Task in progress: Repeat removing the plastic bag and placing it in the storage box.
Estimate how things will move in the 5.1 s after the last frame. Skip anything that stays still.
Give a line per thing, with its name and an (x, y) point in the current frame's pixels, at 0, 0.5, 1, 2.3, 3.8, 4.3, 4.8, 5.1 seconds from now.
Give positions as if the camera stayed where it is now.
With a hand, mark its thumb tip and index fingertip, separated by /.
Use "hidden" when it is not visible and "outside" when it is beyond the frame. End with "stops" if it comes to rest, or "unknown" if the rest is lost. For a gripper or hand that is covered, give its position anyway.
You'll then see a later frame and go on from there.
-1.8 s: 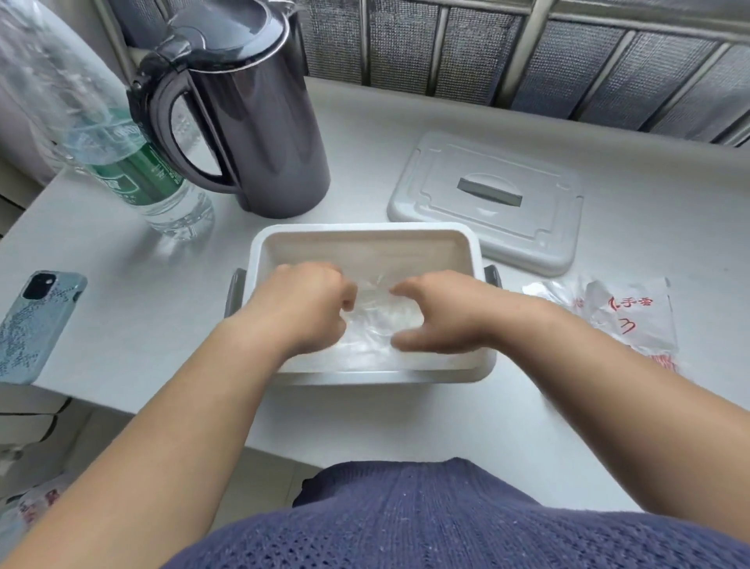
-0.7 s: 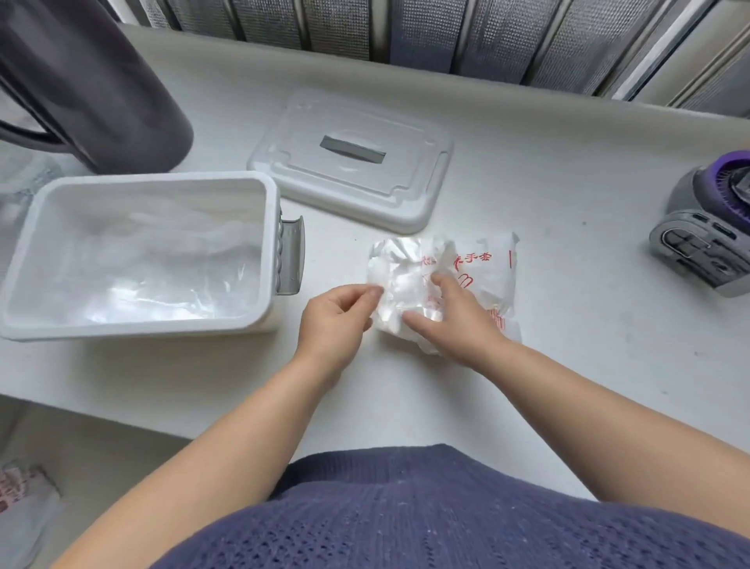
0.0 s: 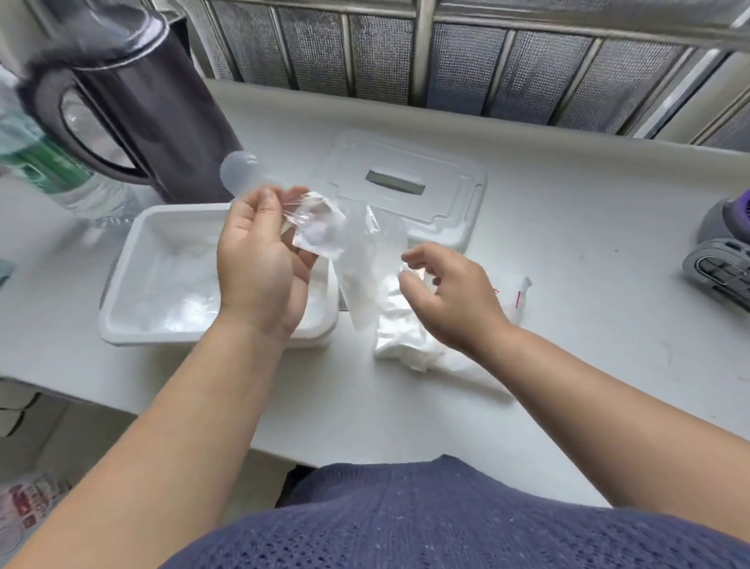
white plastic packet with red print: (469, 328) (469, 328) (469, 328) (469, 328) (470, 316) (469, 317) (474, 313) (471, 310)
clear plastic glove: (334, 241) (140, 202) (112, 209) (202, 272) (247, 292) stops
left hand: (277, 194)/(289, 192) (177, 206)/(180, 192) (92, 172)/(84, 150) (231, 269)/(211, 284) (410, 346)/(414, 336) (411, 330)/(391, 354) (405, 342)/(404, 355) (396, 329)/(406, 339)
right hand: (405, 270)/(402, 253) (218, 273)/(261, 185) (211, 219)/(203, 217) (303, 272)/(304, 247) (451, 336)/(447, 312) (449, 340)/(451, 310) (404, 353)/(404, 305) (429, 338)/(420, 335)

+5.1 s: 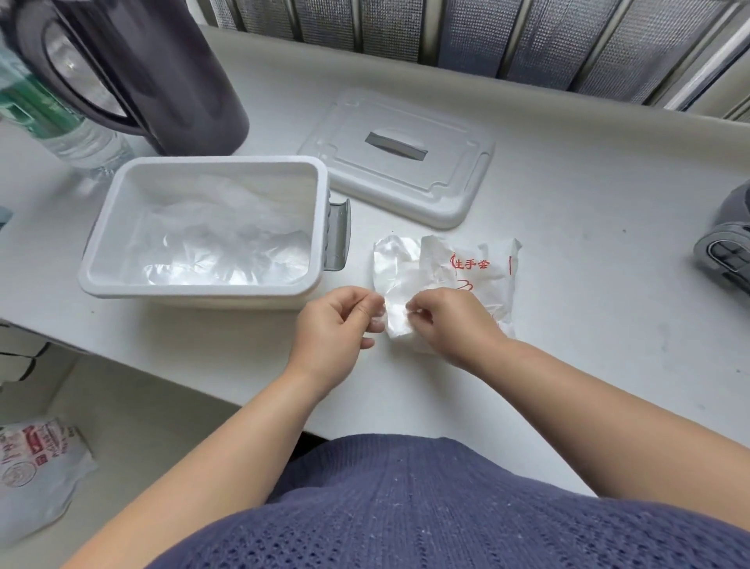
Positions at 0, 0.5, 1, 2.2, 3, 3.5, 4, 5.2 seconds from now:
white plastic packet with red print: (459, 282) (434, 287) (434, 287) (434, 287) (434, 287) (436, 285) (468, 291) (491, 284)
clear plastic glove: (396, 287) (366, 253) (227, 194) (262, 271) (217, 251) stops
left hand: (376, 294)/(385, 304) (262, 144)/(277, 150) (93, 160)/(68, 107) (222, 275)/(233, 261) (273, 210)/(275, 211) (370, 384)/(371, 334) (394, 323)/(380, 283) (423, 273)/(423, 274)
right hand: (412, 307)/(404, 304) (410, 261)/(410, 234) (246, 188)/(234, 195) (256, 271)/(278, 279) (326, 195)/(325, 190) (417, 337)/(422, 291) (436, 306)/(441, 282) (414, 293)/(428, 261)

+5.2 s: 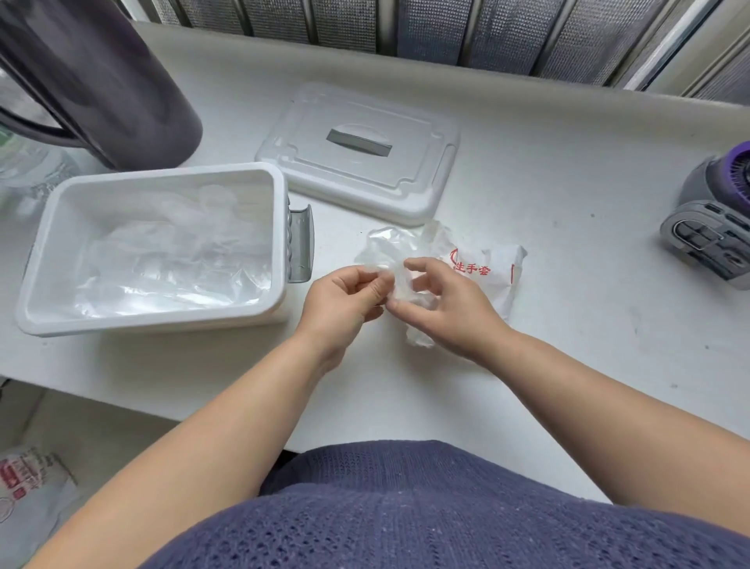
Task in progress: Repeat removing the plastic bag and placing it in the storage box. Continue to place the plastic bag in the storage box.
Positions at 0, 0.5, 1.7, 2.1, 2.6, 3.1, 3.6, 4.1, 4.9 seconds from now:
white plastic packet with red print: (463, 282) (467, 284) (460, 278) (460, 278) (460, 278) (460, 278) (459, 283) (463, 283) (442, 269)
clear plastic glove: (396, 260) (403, 267) (127, 264) (177, 271) (204, 275) (170, 263) (170, 263) (170, 263) hidden
clear plastic glove: hidden hidden hidden hidden hidden hidden (392, 299) (370, 253) (117, 201)
left hand: (393, 277)/(392, 278) (391, 269)/(383, 254) (128, 255)/(133, 217) (160, 255)/(194, 248) (191, 290)/(210, 257) (339, 267)/(354, 257) (380, 303)/(385, 296) (343, 199)/(341, 196) (155, 235)/(157, 170)
right hand: (384, 299)/(398, 263) (413, 281)/(423, 296) (177, 250)/(173, 258) (232, 256)/(226, 264) (239, 258)/(239, 266) (413, 258)/(394, 249) (420, 319)/(416, 273) (418, 310)/(417, 303) (186, 214)/(164, 200)

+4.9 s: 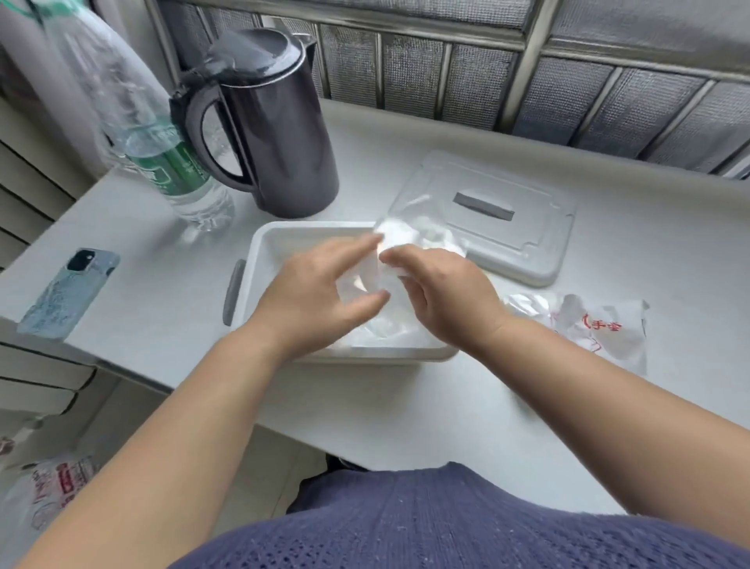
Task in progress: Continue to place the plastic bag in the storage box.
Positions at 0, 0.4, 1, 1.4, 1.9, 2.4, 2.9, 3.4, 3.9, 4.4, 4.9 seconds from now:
clear plastic glove: (398, 258) (319, 252) (333, 284) (366, 304) (355, 305) (363, 308) (363, 308) (363, 308) (363, 308) (363, 308) hidden
clear plastic glove: hidden hidden hidden hidden hidden hidden hidden (524, 344) (530, 336) (475, 280) (368, 280)
left hand: (386, 283)/(383, 228) (295, 236)/(284, 230) (273, 263)/(272, 249) (356, 319)/(375, 317) (343, 307)/(354, 286) (352, 288)/(348, 268) (555, 376)/(550, 355) (529, 363)/(520, 357) (534, 339)/(537, 348) (430, 238)/(455, 242) (323, 241)/(312, 246)
right hand: (400, 266)/(380, 252) (396, 265)/(388, 264) (396, 291)/(368, 293) (390, 318)/(377, 322) (369, 288)/(369, 291) (379, 273)/(372, 253) (567, 341)/(547, 322) (553, 383)/(548, 328) (533, 380)/(519, 337) (529, 353)/(526, 314) (421, 289)/(413, 297)

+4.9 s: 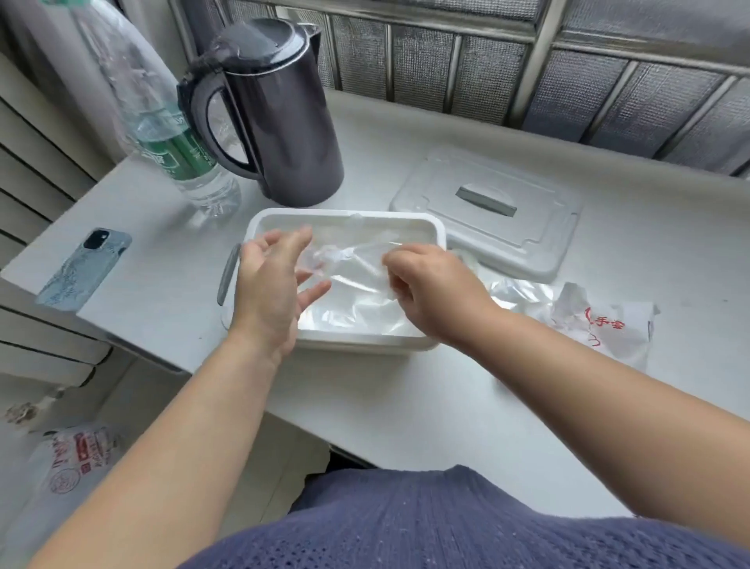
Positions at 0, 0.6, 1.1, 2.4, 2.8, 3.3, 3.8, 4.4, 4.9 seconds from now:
white plastic packet with red print: (589, 331) (589, 331) (589, 331) (579, 338) (582, 336) (590, 341) (569, 327) stops
clear plastic glove: (357, 267) (331, 286) (349, 318) (299, 288) (299, 288) (299, 288) (299, 288) hidden hidden
clear plastic glove: hidden hidden hidden hidden (528, 330) (558, 315) (446, 268) (370, 231) (344, 244)
left hand: (309, 225)/(300, 230) (274, 259)/(287, 226) (326, 331)/(338, 292) (513, 356)/(509, 358) (514, 339)/(521, 334) (517, 284)/(537, 283) (399, 238)/(405, 228) (325, 243)/(346, 237) (309, 257)/(297, 250)
right hand: (405, 278)/(395, 284) (383, 288)/(368, 299) (362, 317)/(366, 291) (554, 379)/(544, 326) (530, 362)/(535, 314) (532, 364)/(531, 368) (423, 317)/(437, 265) (411, 274)/(396, 266) (384, 279)/(367, 280)

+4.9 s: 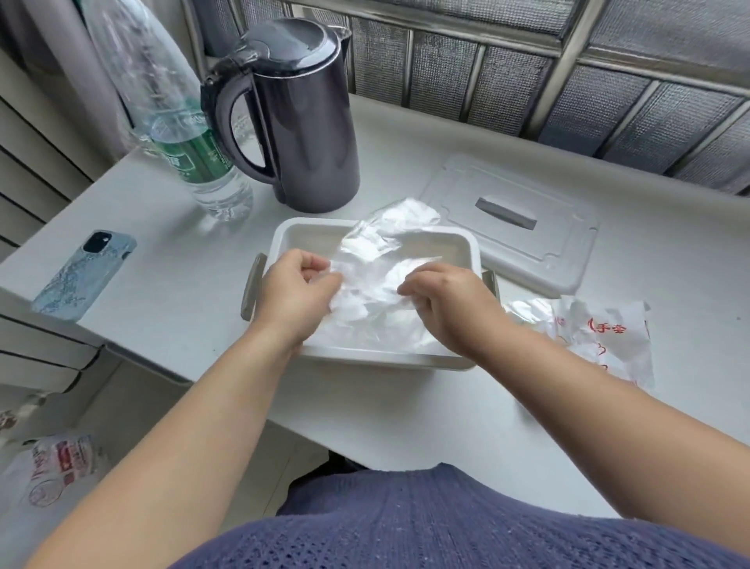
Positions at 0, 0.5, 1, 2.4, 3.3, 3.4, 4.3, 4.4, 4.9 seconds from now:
clear plastic glove: (377, 258) (353, 234) (384, 281) (361, 274) (378, 316) (377, 321) (309, 298) stops
left hand: (340, 270)/(329, 263) (291, 235)/(298, 235) (331, 296)/(279, 237) (280, 230)/(276, 214) (349, 278)/(330, 272) (331, 297)/(332, 277) (386, 256)/(369, 257) (491, 275)/(471, 261) (538, 386)/(535, 390)
right hand: (418, 295)/(400, 295) (438, 285)/(432, 293) (476, 254)/(468, 245) (406, 279)/(409, 287) (407, 323)/(402, 320) (398, 289)/(392, 288) (477, 254)/(468, 250) (540, 287)/(527, 279) (584, 398)/(572, 347)

